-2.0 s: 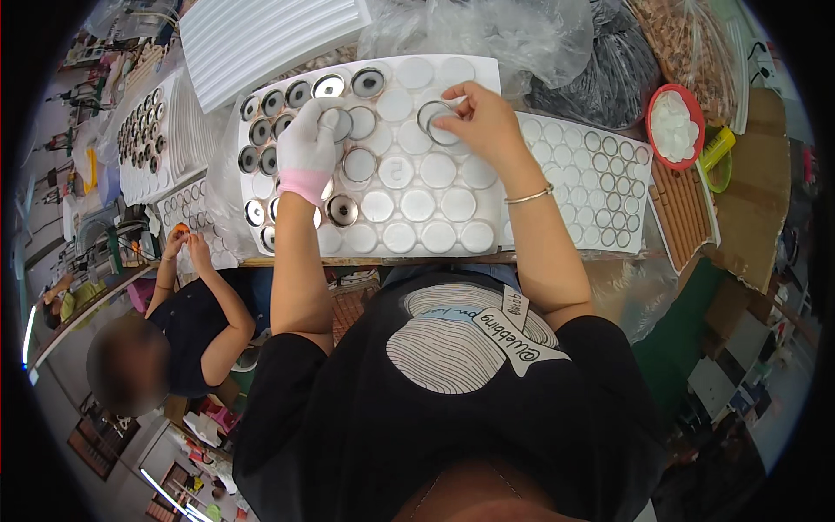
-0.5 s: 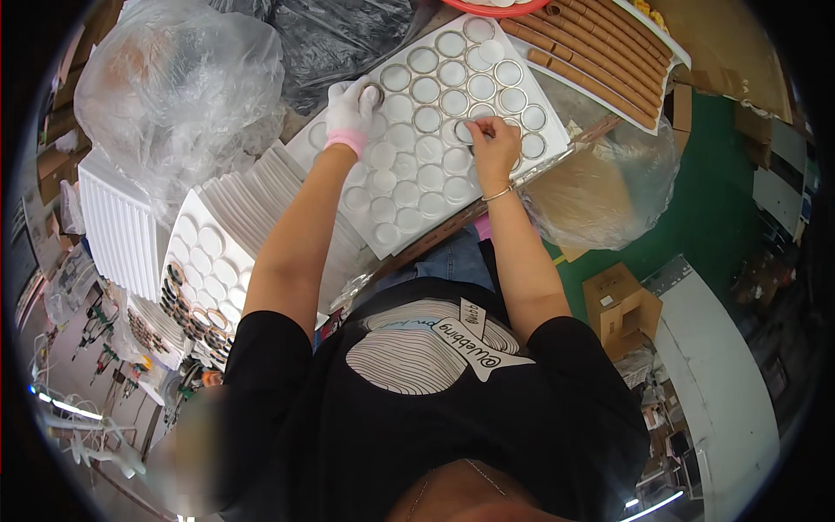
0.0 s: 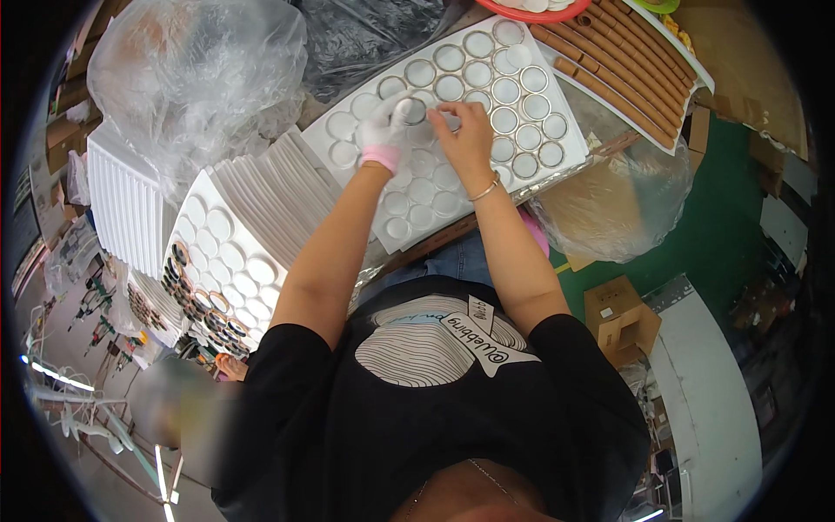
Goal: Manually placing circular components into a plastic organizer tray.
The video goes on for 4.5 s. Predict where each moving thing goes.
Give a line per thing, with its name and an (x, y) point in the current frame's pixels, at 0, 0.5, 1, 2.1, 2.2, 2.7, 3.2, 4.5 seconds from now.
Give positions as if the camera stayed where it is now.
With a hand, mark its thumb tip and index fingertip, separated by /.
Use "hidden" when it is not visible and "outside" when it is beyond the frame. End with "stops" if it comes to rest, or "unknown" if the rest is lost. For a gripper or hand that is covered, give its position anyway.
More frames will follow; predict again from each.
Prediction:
round metal lid: (410, 111) (451, 89) hidden hidden hidden hidden (420, 104) (420, 104)
round metal lid: (180, 253) (180, 253) (180, 253) (179, 259) (180, 255) (184, 258) (374, 141) (361, 153)
round metal lid: (177, 262) (177, 262) (177, 262) (177, 262) (177, 262) (180, 265) (180, 260) (278, 300)
round metal lid: (219, 302) (219, 302) (219, 302) (235, 293) stops
left hand: (408, 105)/(405, 95) (286, 182)/(273, 155) (216, 323)/(202, 315) (228, 287)/(209, 276) (202, 275)/(177, 267) (196, 260)/(180, 247) (190, 261)/(171, 243) (316, 293)/(281, 258)
right hand: (437, 117)/(450, 116) (438, 100)/(444, 97) (418, 133)/(433, 126) (189, 230)/(197, 221) (193, 228)/(200, 220) (191, 242)/(190, 219) (403, 115)/(410, 109) (413, 149)/(411, 129)

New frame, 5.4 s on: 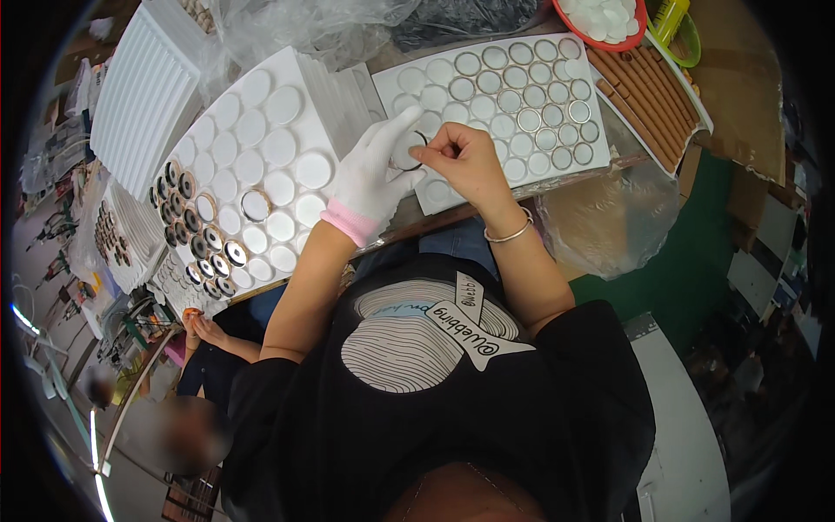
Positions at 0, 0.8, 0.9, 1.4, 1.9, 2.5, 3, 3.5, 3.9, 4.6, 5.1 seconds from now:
round metal lid: (410, 150) (485, 104) (484, 107) (475, 107) (475, 107) hidden hidden hidden hidden hidden hidden
round metal lid: (235, 252) (235, 252) (235, 252) (235, 252) (235, 252) (235, 252) (243, 257) (294, 238) (507, 127) (512, 126) hidden
round metal lid: (205, 207) (205, 207) (205, 207) (205, 207) (205, 207) (205, 207) (205, 207) (205, 207) (207, 201) (217, 231) (215, 216)
round metal lid: (190, 219) (190, 219) (190, 219) (190, 219) (190, 219) (191, 223) (215, 241) stops
left hand: (418, 172)/(418, 110) (258, 200)/(236, 170) (232, 207)/(210, 186) (240, 229)/(213, 201) (256, 231)/(230, 191) (202, 217)/(184, 206) (249, 273)/(232, 255) (210, 220)/(198, 203) (213, 218)/(198, 192) (220, 232)/(218, 222) (217, 212)/(215, 204)
right hand: (416, 156)/(431, 158) (481, 102)/(496, 97) (482, 107)/(496, 101) (459, 143)/(470, 134) (479, 130)/(487, 126) (252, 216)/(259, 209) (251, 247)/(242, 234) (303, 230)/(308, 221) (515, 123)/(516, 129) (490, 138)/(508, 121) (272, 225)/(270, 189)

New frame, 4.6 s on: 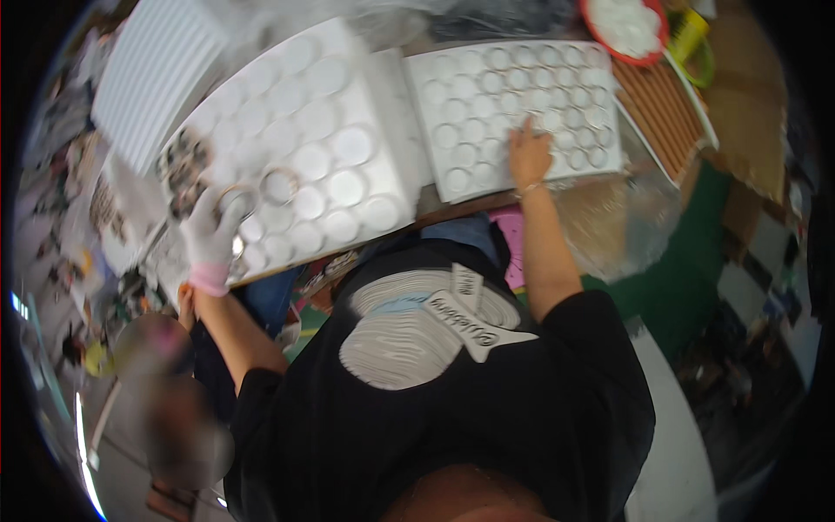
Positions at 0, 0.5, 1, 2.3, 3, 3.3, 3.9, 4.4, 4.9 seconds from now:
round metal lid: (278, 185) (285, 182) (492, 79) hidden hidden hidden hidden hidden hidden
round metal lid: (236, 202) (235, 186) (439, 66) hidden hidden hidden hidden hidden hidden
bunch of white liner discs: hidden hidden hidden (608, 26) (318, 193) (249, 260) (238, 275) (238, 273) (250, 274)
white liner disc: hidden hidden hidden hidden hidden (255, 245) (246, 199) (222, 223) (221, 222)
left hand: (237, 205)/(235, 194) (236, 183)/(233, 174) (436, 56)/(428, 52) (508, 143)/(501, 124) (293, 211)/(324, 159) (245, 262)/(252, 232) (232, 274)/(239, 254) (233, 271)/(237, 249) (259, 272)/(249, 259)
right hand: (512, 134)/(531, 119) (297, 201)/(299, 162) (501, 79)/(504, 78) (602, 34)/(608, 28) (329, 197)/(328, 171) (264, 241)/(262, 231) (251, 197)/(254, 186) (232, 225)/(226, 219) (250, 266)/(258, 256)

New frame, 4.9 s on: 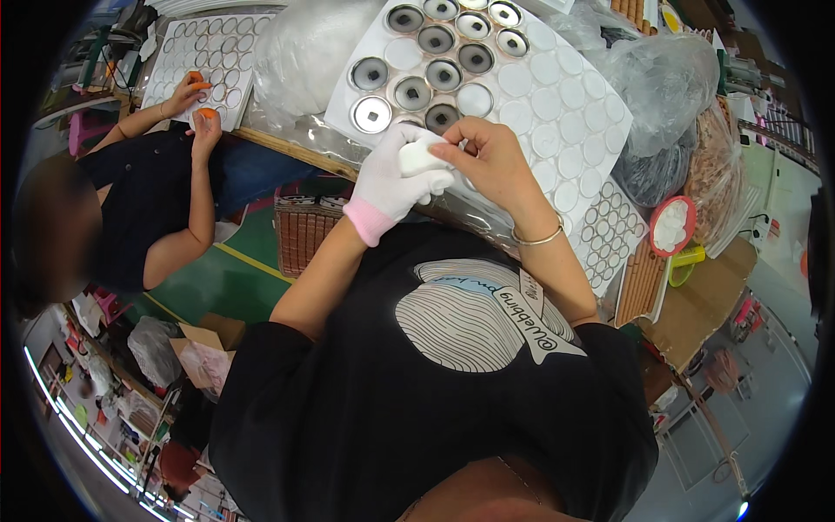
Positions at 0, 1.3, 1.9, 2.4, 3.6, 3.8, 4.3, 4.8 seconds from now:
bunch of white liner discs: (416, 158) (372, 174) (377, 162) (345, 146) (338, 116) (336, 125) (347, 124) (374, 119)
white liner disc: (433, 153) (447, 121) stops
white liner disc: hidden (383, 170) (390, 158) (384, 106) (378, 114) stops
white liner disc: hidden hidden hidden (358, 141) (369, 77) stops
left hand: (442, 170)/(433, 145) (375, 175)/(374, 163) (379, 163)/(378, 150) (348, 143)/(349, 141) (336, 100)/(354, 85) (333, 114)/(345, 92) (363, 119)/(357, 99) (378, 121)/(377, 95)
right hand: (436, 154)/(445, 154) (426, 133)/(438, 132) (420, 143)/(439, 139) (392, 104)/(398, 106) (380, 71)/(397, 64) (386, 64)/(402, 55) (434, 85)/(448, 86) (410, 115)/(429, 113)

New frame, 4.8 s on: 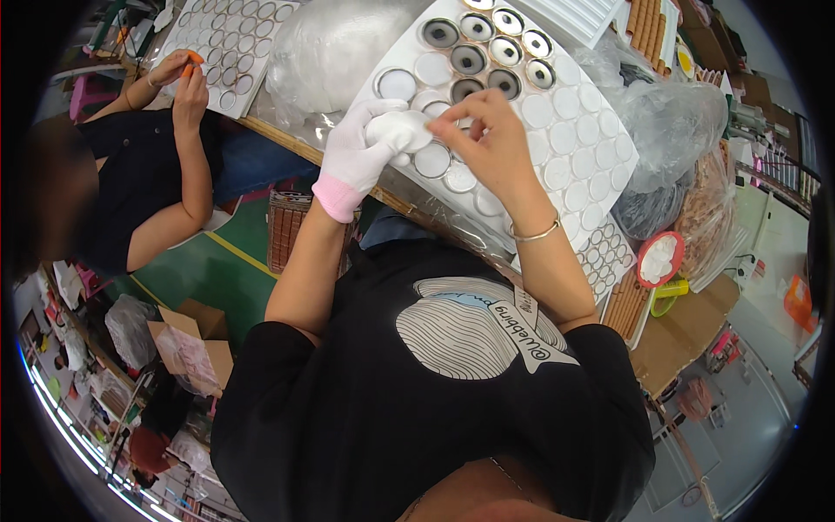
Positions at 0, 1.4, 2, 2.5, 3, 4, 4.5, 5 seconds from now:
bunch of white liner discs: (394, 130) (434, 96) (422, 74) (421, 70) hidden hidden hidden hidden
white liner disc: (415, 128) (471, 99) stops
white liner disc: hidden hidden (483, 65) (463, 68) hidden hidden hidden hidden
white liner disc: hidden hidden hidden (433, 68) (431, 32) hidden hidden hidden
left hand: (399, 133)/(400, 106) (437, 96)/(446, 75) (434, 69)/(433, 54) (428, 68)/(414, 57) (412, 41)/(410, 25) (661, 243)/(663, 222) (631, 271)/(631, 256) (619, 268)/(620, 251)
right hand: (433, 132)/(452, 133) (494, 85)/(516, 86) (487, 65)/(499, 68) (463, 63)/(482, 58) (445, 31)/(463, 33) (640, 263)/(638, 266) (631, 254)/(641, 257) (628, 246)/(634, 246)

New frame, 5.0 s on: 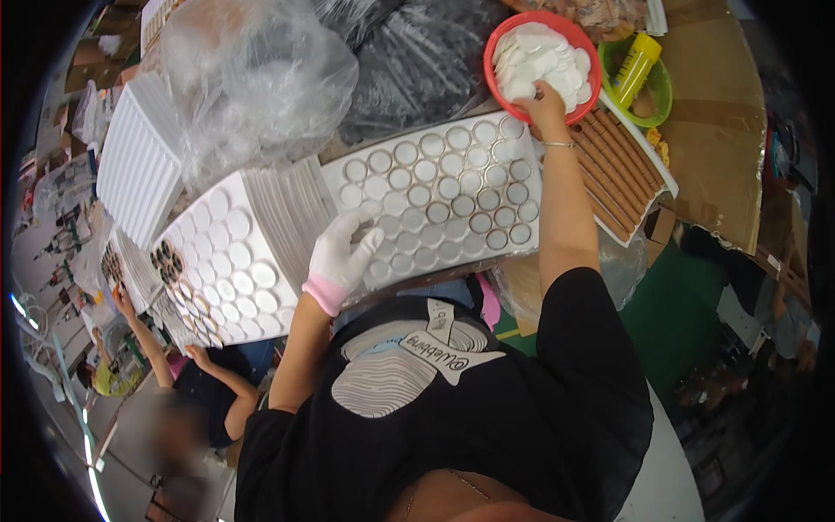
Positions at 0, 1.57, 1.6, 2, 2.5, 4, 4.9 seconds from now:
bunch of white liner discs: (534, 91) (185, 304) (187, 302) (180, 288) (167, 302) (161, 283) (157, 279)
white liner disc: hidden hidden hidden (180, 286) (184, 257) (171, 277) (171, 277)
white liner disc: hidden hidden hidden hidden hidden (162, 247) (158, 267)
left hand: (378, 237)/(374, 211) (179, 305)/(184, 291) (179, 301)/(183, 289) (176, 290)/(174, 278) (166, 301)/(164, 290) (160, 279)/(162, 270) (157, 279)/(155, 268)
right hand: (515, 101)/(528, 88) (180, 249)/(182, 240) (182, 241)/(183, 232) (179, 249)/(180, 243) (181, 252)/(183, 244) (157, 245)/(158, 237) (161, 239)/(164, 230)

